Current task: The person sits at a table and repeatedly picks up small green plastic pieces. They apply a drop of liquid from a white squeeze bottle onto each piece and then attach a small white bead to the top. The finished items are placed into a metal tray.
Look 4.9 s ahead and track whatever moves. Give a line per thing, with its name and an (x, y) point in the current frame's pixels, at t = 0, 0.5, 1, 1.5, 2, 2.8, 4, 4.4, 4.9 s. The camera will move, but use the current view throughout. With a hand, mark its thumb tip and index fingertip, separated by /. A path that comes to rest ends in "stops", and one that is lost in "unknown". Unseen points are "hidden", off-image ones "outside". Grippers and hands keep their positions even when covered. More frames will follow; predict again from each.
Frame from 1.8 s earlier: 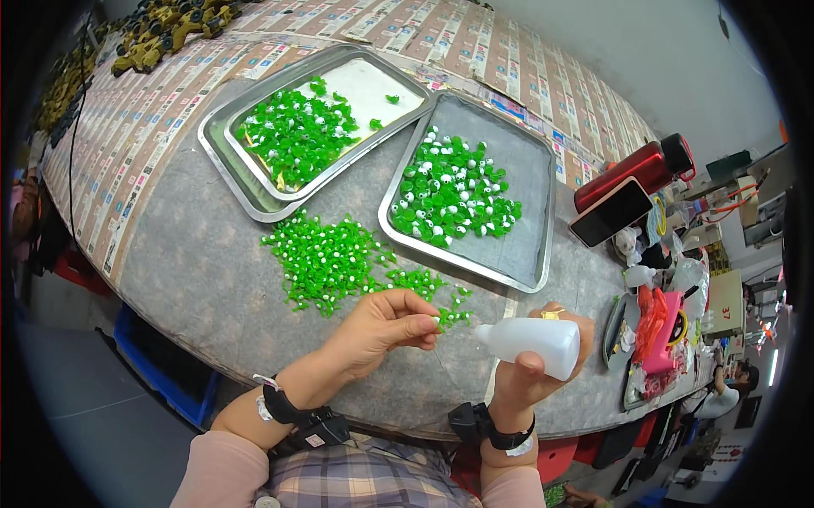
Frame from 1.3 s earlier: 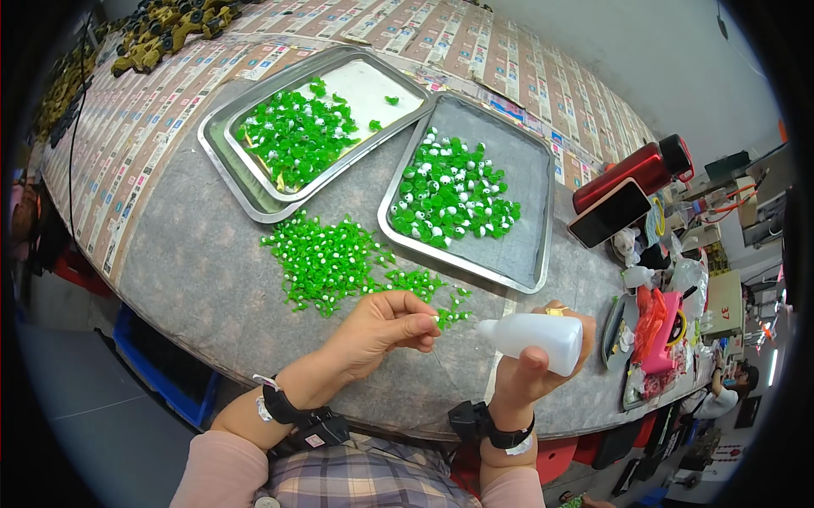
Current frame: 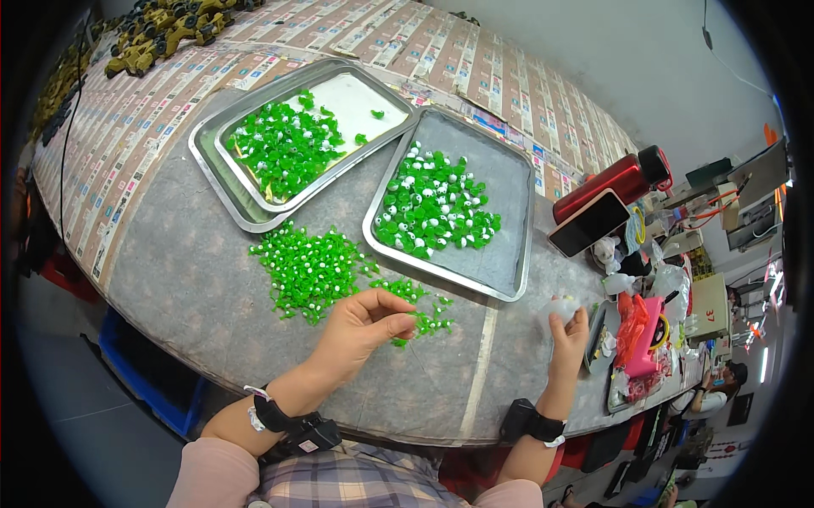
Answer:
white squeeze bottle: (562, 312) (558, 315) (552, 319) (552, 319) (552, 319) (552, 319) (552, 319) (570, 310) (507, 348)
left hand: (409, 319)/(412, 311) (409, 315)/(409, 309) (408, 324)/(414, 316) (408, 319)/(413, 313) (414, 332)/(413, 322) (382, 267)/(379, 263) (405, 314)/(411, 309) (405, 321)/(411, 316) (405, 322)/(409, 320)
right hand: (555, 314)/(565, 300) (491, 249)/(495, 240) (445, 327)/(447, 307) (441, 327)/(446, 309) (436, 324)/(433, 306) (468, 306)/(470, 296) (589, 318)/(607, 312) (562, 315)/(569, 300) (503, 367)/(524, 334)

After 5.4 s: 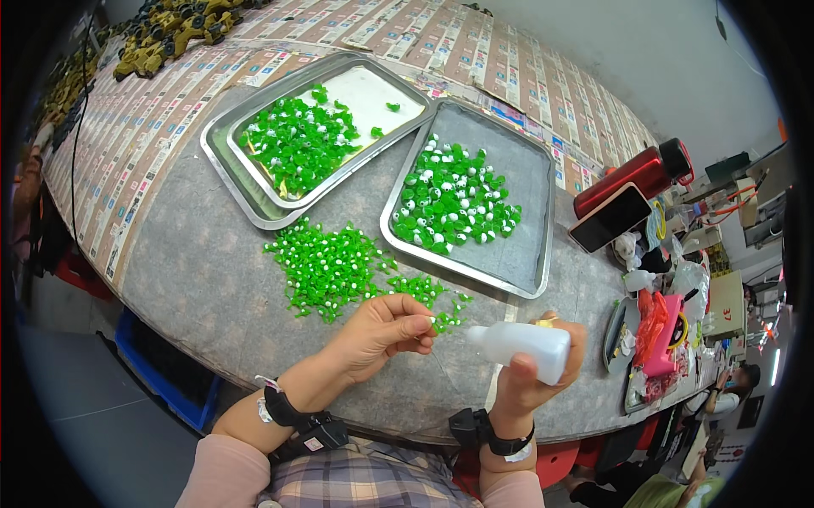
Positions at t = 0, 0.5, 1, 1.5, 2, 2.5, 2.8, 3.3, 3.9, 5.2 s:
white squeeze bottle: (525, 349) (544, 352) (522, 346) (584, 303) hidden hidden hidden hidden (576, 322) (576, 322)
left hand: (423, 318)/(428, 319) (423, 320)/(425, 316) (424, 323)/(425, 310) (422, 314)/(424, 306) (415, 311)/(417, 305) (428, 318)/(429, 312) (419, 311)/(423, 306) (422, 313)/(426, 308) (424, 322)/(430, 316) (428, 330)/(425, 321)
right hand: (506, 362)/(548, 328) (550, 369)/(556, 341) (508, 359)/(541, 324) (576, 310)/(587, 295) (531, 211)/(529, 193) (489, 223)/(488, 205) (536, 229)/(530, 220) (514, 238)/(522, 231) (450, 334)/(448, 313) (448, 327)/(441, 311)

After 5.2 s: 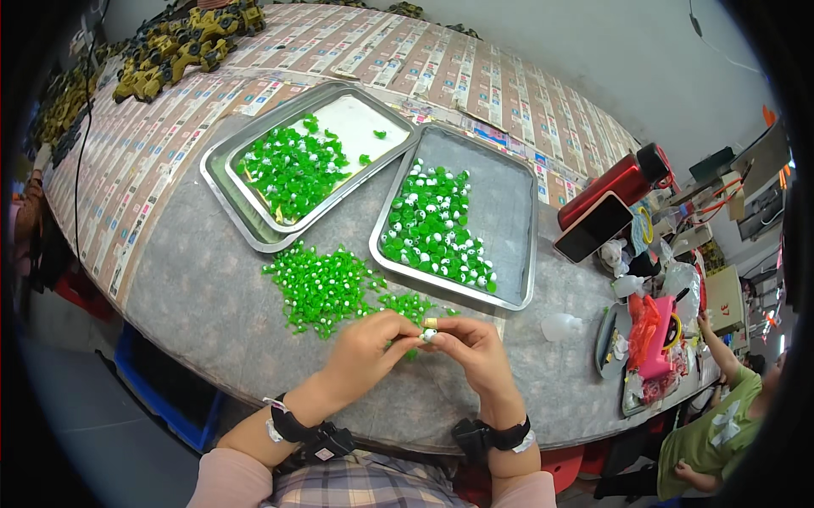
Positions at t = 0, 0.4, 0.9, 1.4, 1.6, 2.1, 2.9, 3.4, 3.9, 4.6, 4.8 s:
white squeeze bottle: (560, 328) (560, 328) (560, 328) (562, 325) (581, 317) (514, 362) (508, 352) (507, 356) (580, 304) (567, 313) (564, 316)
small green plastic piece: hidden hidden (443, 348) (422, 334) (421, 338) (417, 338) (417, 336) (416, 335) (414, 333) stops
left hand: (416, 341)/(413, 333) (325, 190)/(314, 166) (434, 348)/(444, 342) (416, 335)/(425, 325) (412, 339)/(420, 330) (409, 337)/(411, 336) (408, 335)/(410, 338) (409, 337)/(413, 330) (405, 334)/(408, 327) stops
right hand: (436, 338)/(428, 324) (460, 337)/(465, 326) (449, 358)/(454, 352) (549, 329)/(570, 311) (574, 326)/(577, 312) (506, 384)/(533, 343) (502, 370)/(528, 335) (512, 369)/(523, 344) (578, 312)/(591, 297) (508, 289)/(508, 280) (496, 289)/(497, 281)

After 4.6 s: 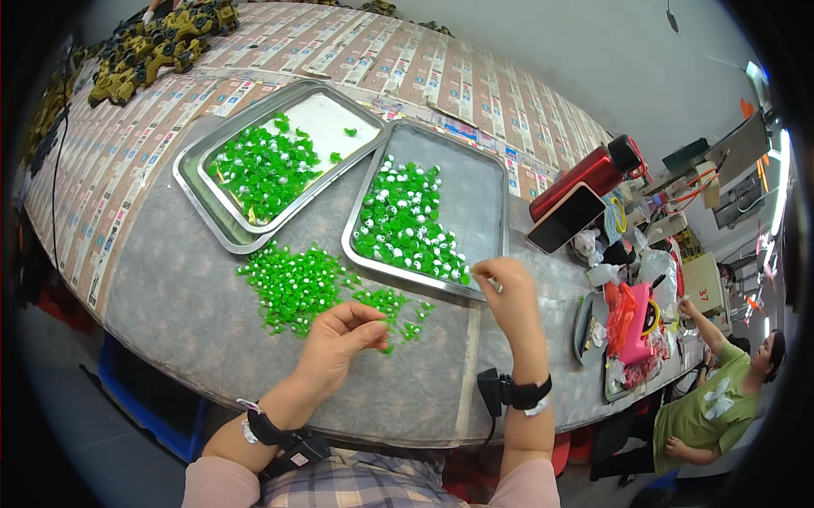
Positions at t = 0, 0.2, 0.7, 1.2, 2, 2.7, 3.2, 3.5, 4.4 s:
small green plastic piece: (388, 323) (391, 323) (401, 336) (395, 330) (398, 336) hidden hidden hidden hidden
white and green bead: hidden (462, 275) (415, 337) (406, 329) (406, 334) hidden hidden hidden hidden
left hand: (378, 324)/(381, 319) (381, 325)/(384, 320) (390, 336)/(395, 328) (383, 331)/(388, 323) (392, 340)/(392, 330) (303, 197)/(297, 179) (395, 327)/(402, 313) (384, 322)/(391, 316) (388, 330)/(396, 321)
right hand: (482, 281)/(482, 273) (471, 283)/(471, 274) (422, 342)/(421, 323) (412, 339)/(412, 318) (412, 339)/(408, 321) (455, 318)/(455, 308) (428, 319)/(432, 311) (422, 319)/(429, 312) (525, 315)/(545, 299)

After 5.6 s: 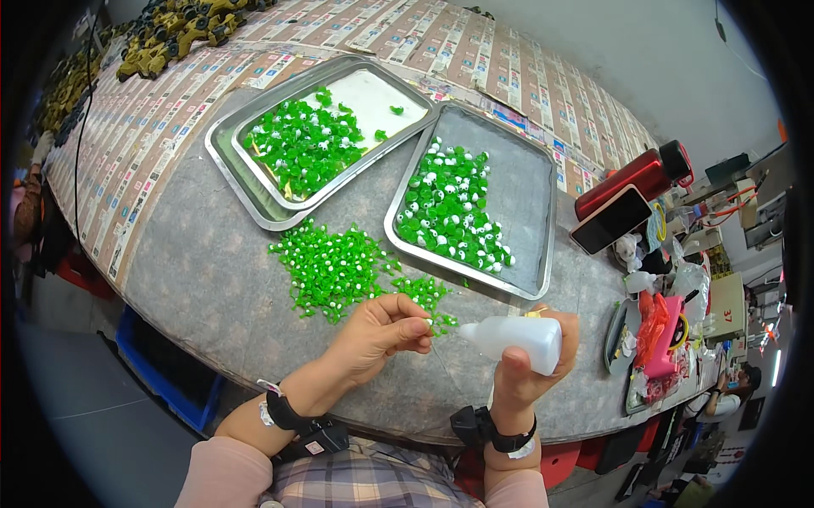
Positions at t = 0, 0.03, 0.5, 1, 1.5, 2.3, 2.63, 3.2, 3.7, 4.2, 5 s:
white squeeze bottle: (516, 342) (519, 341) (537, 343) (523, 342) (585, 299) (575, 308) stops
white and green bead: hidden hidden hidden hidden hidden (518, 265) (446, 324) (442, 326) (449, 325) (447, 331) hidden
left hand: (420, 321)/(423, 320) (420, 321)/(423, 320) (421, 320)/(422, 317) (420, 322)/(422, 312) (419, 316)/(419, 308) (423, 323)/(424, 317) (432, 338)/(437, 327) (427, 331)/(430, 322) (425, 324)/(427, 316) (432, 338)/(430, 326) (357, 207)/(348, 174)
right hand: (496, 361)/(537, 316) (495, 360)/(537, 315) (530, 361)/(553, 322) (517, 357)/(540, 322) (579, 302)/(587, 289) (511, 278)/(520, 265) (449, 332)/(450, 311) (452, 332)/(448, 315) (455, 331)/(458, 315) (455, 335)/(450, 314) (468, 295)/(478, 288)

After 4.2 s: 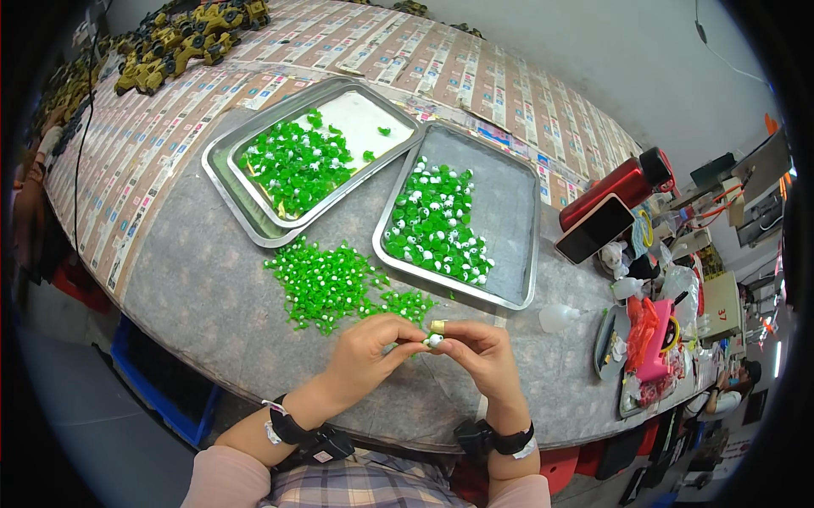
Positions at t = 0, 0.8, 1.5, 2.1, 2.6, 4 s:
left hand: (420, 348)/(418, 336) (347, 224)/(339, 194) (392, 306)/(396, 289) (398, 316)/(404, 302) (394, 315)/(400, 303) (392, 293)/(396, 279)
right hand: (442, 344)/(437, 325) (455, 307)/(465, 300) (463, 308)/(464, 306) (435, 344)/(449, 304) (420, 348)/(428, 303) (443, 306)/(442, 303)

